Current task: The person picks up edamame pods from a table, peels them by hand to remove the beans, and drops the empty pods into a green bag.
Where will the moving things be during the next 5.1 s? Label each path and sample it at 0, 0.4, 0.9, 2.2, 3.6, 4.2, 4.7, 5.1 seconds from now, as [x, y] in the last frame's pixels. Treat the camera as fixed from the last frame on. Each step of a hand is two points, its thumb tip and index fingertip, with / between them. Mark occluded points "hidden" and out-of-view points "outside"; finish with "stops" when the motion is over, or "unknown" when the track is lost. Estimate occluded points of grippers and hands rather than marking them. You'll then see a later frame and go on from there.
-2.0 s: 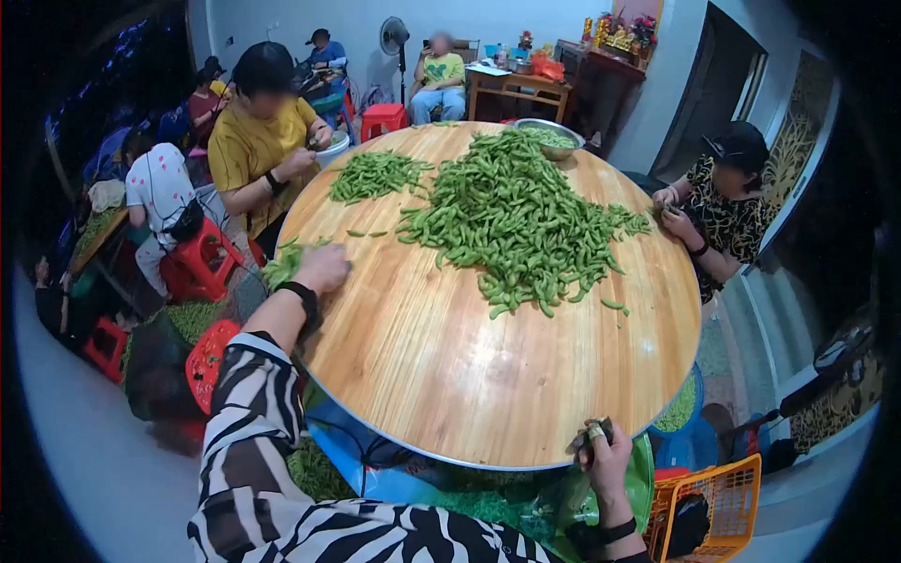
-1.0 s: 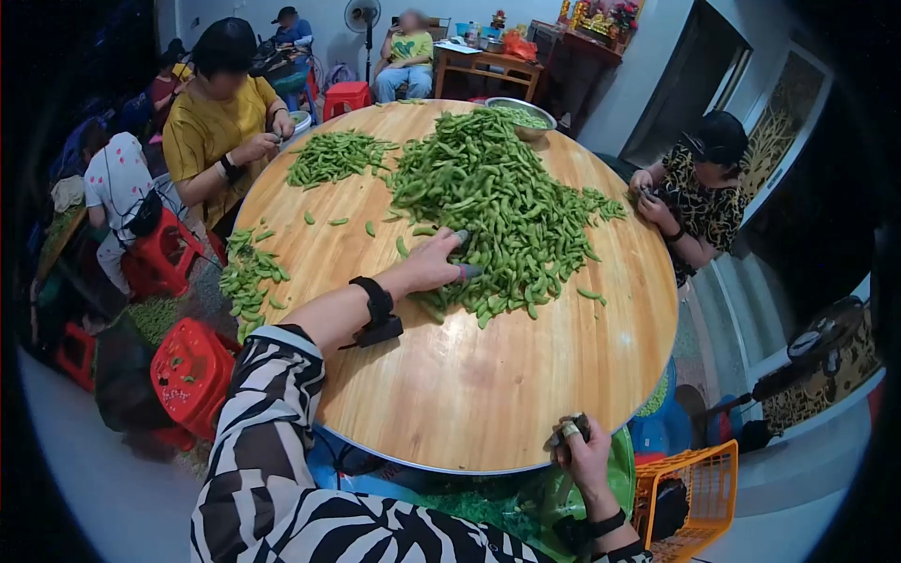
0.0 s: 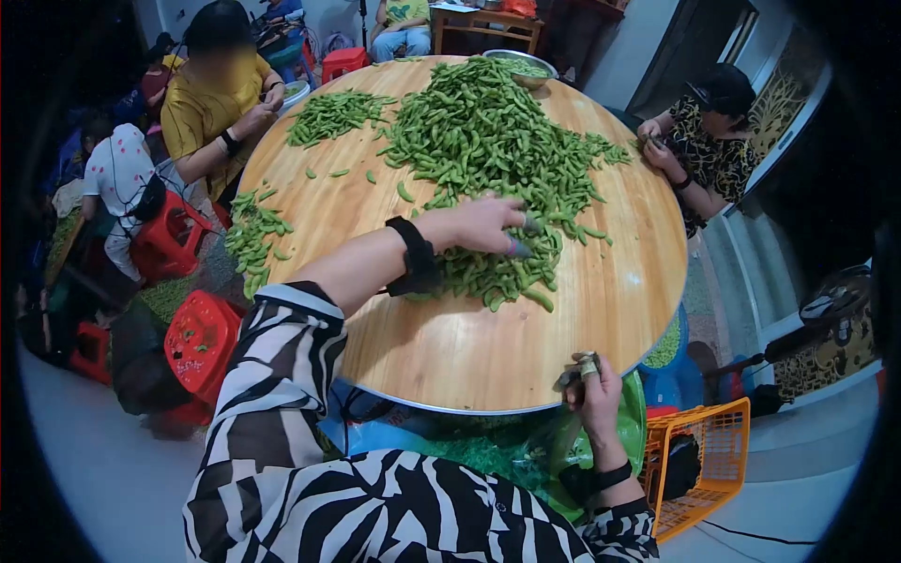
small knife with pale handle: [574, 401] [569, 422] [527, 432] [556, 448] [557, 401] [553, 418] [549, 431] [549, 447]
green edamame pod: hidden [407, 278] [452, 298] [553, 373] [541, 401] [530, 433] [452, 368] hidden
left hand: [519, 253]/[526, 226] [408, 289]/[406, 278] [460, 313]/[451, 297] [540, 375]/[540, 374] [516, 418]/[524, 409] [514, 434]/[529, 425] [443, 378]/[449, 365] [403, 301]/[409, 294]
right hand: [587, 364]/[576, 359] [598, 368]/[581, 362] [541, 379]/[521, 368] [567, 387]/[541, 365] [544, 404]/[551, 389] [537, 445]/[548, 430] [535, 435]/[545, 424] [535, 415]/[525, 414]

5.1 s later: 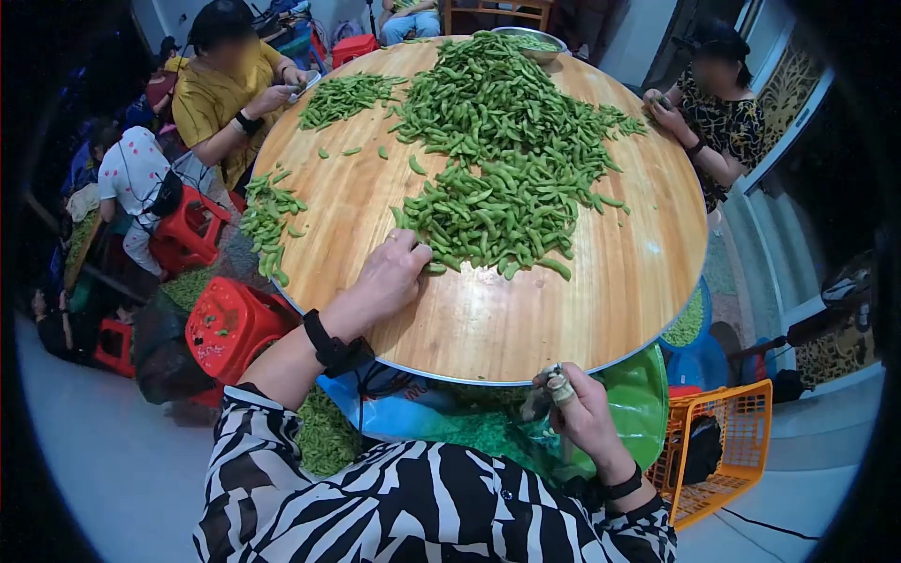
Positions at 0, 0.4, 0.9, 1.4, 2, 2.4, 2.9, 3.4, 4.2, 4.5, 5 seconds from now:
small knife with pale handle: [563, 419] [551, 412] [554, 416] [561, 425] [561, 423] [572, 371] [577, 372] [561, 377] [551, 412] [561, 412] [550, 408]
green edamame pod: [429, 265] [530, 330] [542, 341] [548, 351] [548, 347] [548, 357] [549, 366] [534, 389] [344, 294] [297, 266] [297, 266]
green edamame pod: [398, 217] [398, 217] [398, 217] [398, 217] [398, 217] [398, 217] [398, 217] [398, 217] [397, 209] [412, 245] [539, 325]
left hand: [415, 271]/[421, 263] [520, 344]/[515, 325] [530, 355]/[529, 335] [528, 355]/[531, 342] [526, 355]/[532, 349] [529, 369]/[538, 366] [532, 374]/[538, 378] [519, 396]/[522, 389] [390, 220]/[396, 208] [416, 250]/[417, 247] [524, 330]/[533, 327]
right hand: [549, 384]/[539, 384] [554, 361]/[532, 338] [559, 362]/[537, 331] [563, 366]/[539, 340] [560, 367]/[538, 339] [549, 366]/[556, 337] [554, 379]/[556, 356] [547, 385]/[553, 369] [549, 392]/[539, 373] [557, 367]/[536, 345] [559, 350]/[535, 318]

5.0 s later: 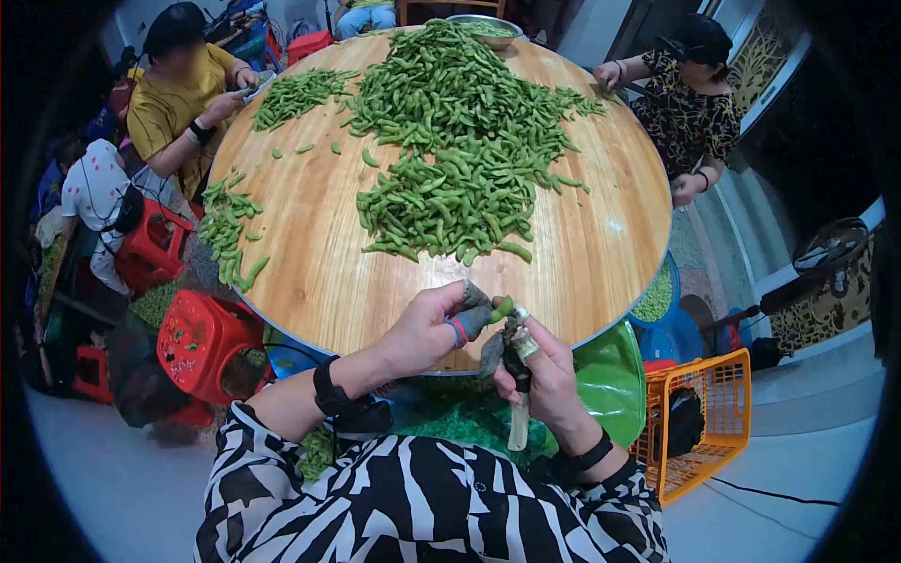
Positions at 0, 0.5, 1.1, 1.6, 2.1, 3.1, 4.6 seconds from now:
small knife with pale handle: [520, 394] [523, 394] [527, 406] [528, 392] [533, 354] [524, 389] [521, 401]
green edamame pod: [500, 310] [506, 315] [506, 323] [510, 321] [516, 349] [479, 384] [301, 258]
left hand: [485, 317]/[495, 313] [490, 319]/[500, 309] [489, 340]/[499, 313] [488, 324]/[497, 326] [493, 364]/[501, 355] [461, 388]/[463, 372] [484, 336]/[481, 321]
right hand: [523, 335]/[496, 304] [525, 335]/[501, 309] [524, 335]/[497, 313] [523, 340]/[504, 316] [518, 359]/[523, 337] [512, 400]/[515, 382] [517, 344]/[490, 315]

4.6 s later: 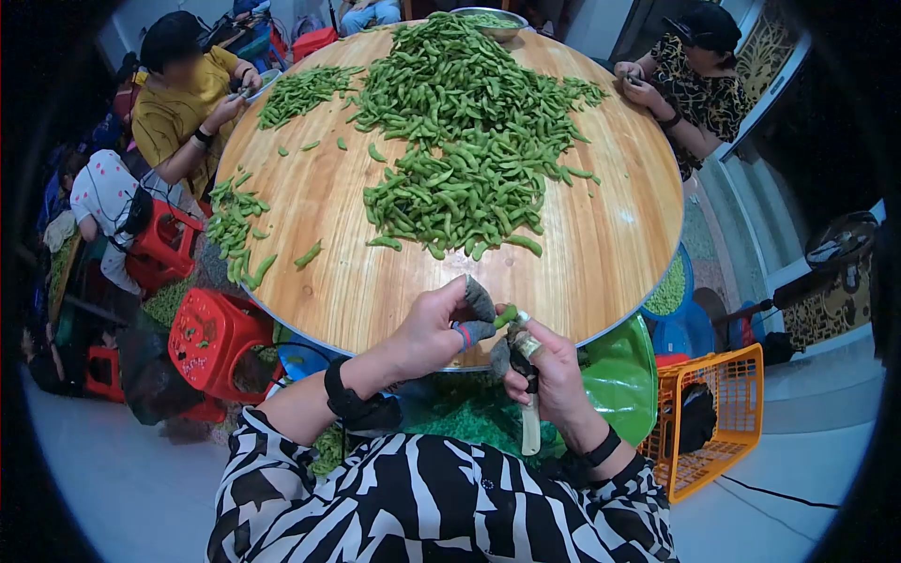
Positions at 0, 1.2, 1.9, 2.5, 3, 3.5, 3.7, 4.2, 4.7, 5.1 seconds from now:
small knife with pale handle: [529, 398] [527, 407] [529, 356] [511, 393] [520, 390] [552, 393] [546, 398] [546, 397] [546, 405] [537, 401]
green edamame pod: [504, 317] [503, 326] [509, 342] [368, 288] [276, 250] stops
green edamame pod: [525, 242] [525, 242] [525, 242] [525, 242] [535, 239] [539, 313] [532, 313] [535, 319] [528, 322] [522, 311]
left hand: [492, 332]/[488, 316] [479, 339]/[489, 324] [489, 365]/[487, 355] [348, 280]/[351, 267] [537, 257]/[531, 247] [523, 315]/[522, 294] [519, 317]/[519, 300] [515, 324]/[513, 304] [506, 338]/[516, 318] [510, 322]/[505, 317]
right hand: [525, 340]/[498, 310] [521, 339]/[496, 318] [512, 354]/[516, 321] [505, 397]/[501, 383] [523, 381]/[509, 360] [558, 332]/[534, 312] [551, 335]/[526, 312] [551, 331]/[525, 313] [548, 330]/[520, 317] [538, 327]/[513, 310]

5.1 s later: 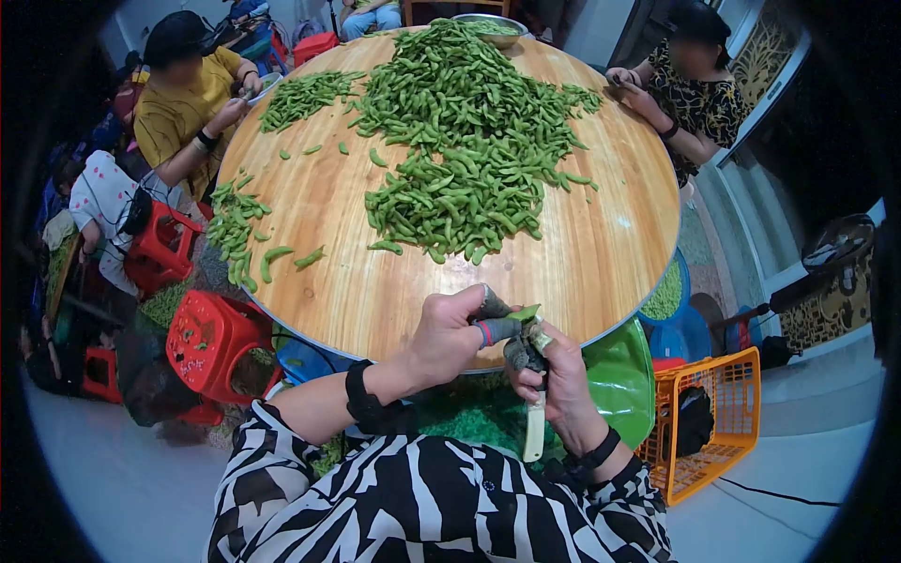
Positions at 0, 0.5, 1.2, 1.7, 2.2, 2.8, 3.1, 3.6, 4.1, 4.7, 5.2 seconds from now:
small knife with pale handle: [536, 403] [536, 394] [544, 357] [545, 388] [537, 388] [543, 415] [534, 412] [531, 394] [540, 397] [533, 398] [531, 390]
green edamame pod: [522, 314] [528, 322] [523, 359] [523, 385] [506, 410] [314, 150] stops
green edamame pod: hidden hidden hidden hidden hidden [401, 208] [393, 221] [522, 302] [530, 313] [519, 325] [517, 311]
left hand: [510, 324]/[505, 320] [501, 335]/[509, 328] [511, 377]/[510, 365] [501, 395]/[506, 379] [487, 416]/[499, 401] [395, 205]/[389, 195] [401, 222]/[405, 211] [502, 312]/[501, 297] [508, 328]/[509, 307] [503, 339]/[508, 321] [506, 324]/[506, 313]
right hand: [538, 329]/[513, 313] [530, 334]/[521, 327] [534, 359]/[534, 341] [533, 390]/[544, 375] [531, 391]/[536, 375] [556, 352]/[531, 353] [539, 360]/[509, 351] [539, 329]/[516, 297] [548, 331]/[522, 306] [530, 345]/[509, 318] [530, 336]/[509, 311]

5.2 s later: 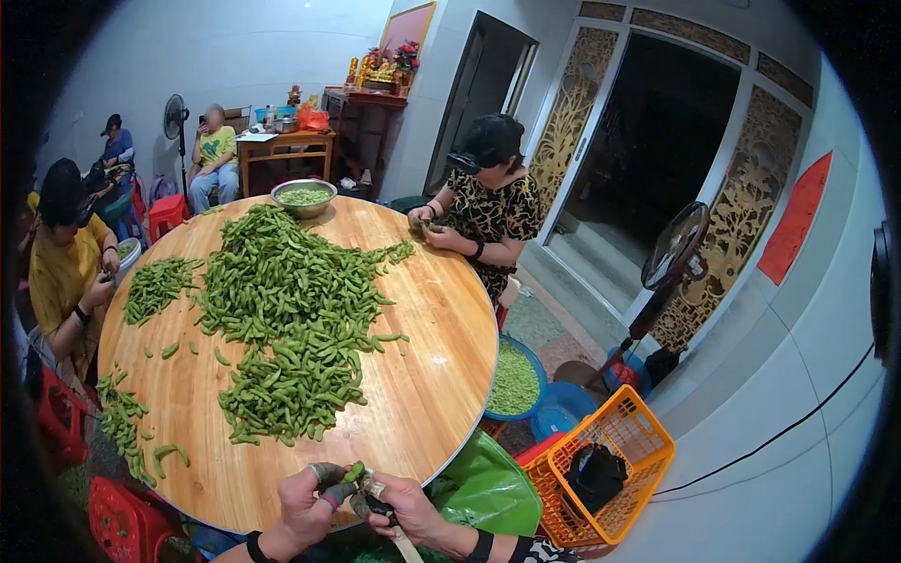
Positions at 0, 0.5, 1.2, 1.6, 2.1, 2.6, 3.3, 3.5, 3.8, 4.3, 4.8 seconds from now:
small knife with pale handle: [393, 526] [382, 494] hidden hidden hidden [407, 548] [383, 526] stops
green edamame pod: hidden hidden hidden hidden hidden [269, 438] [338, 471] [352, 479] [353, 487] [336, 469] [351, 482]
left hand: [346, 486]/[344, 478] [355, 504]/[355, 496] [355, 529]/[368, 513] [375, 540]/[384, 523] [263, 437]/[256, 417] [271, 439]/[270, 433] [339, 475]/[333, 455] [345, 485]/[343, 470] [341, 495]/[349, 477] [339, 482]/[343, 469] [348, 489]/[349, 481]
right hand: [372, 488]/[351, 473] [369, 493]/[370, 465] [386, 530]/[385, 521] [399, 536]/[399, 525] [381, 529]/[372, 523] [377, 509]/[365, 515] [364, 486]/[344, 469] [368, 483]/[350, 475] [370, 484]/[351, 479] [377, 487]/[358, 477] [368, 491]/[348, 475]

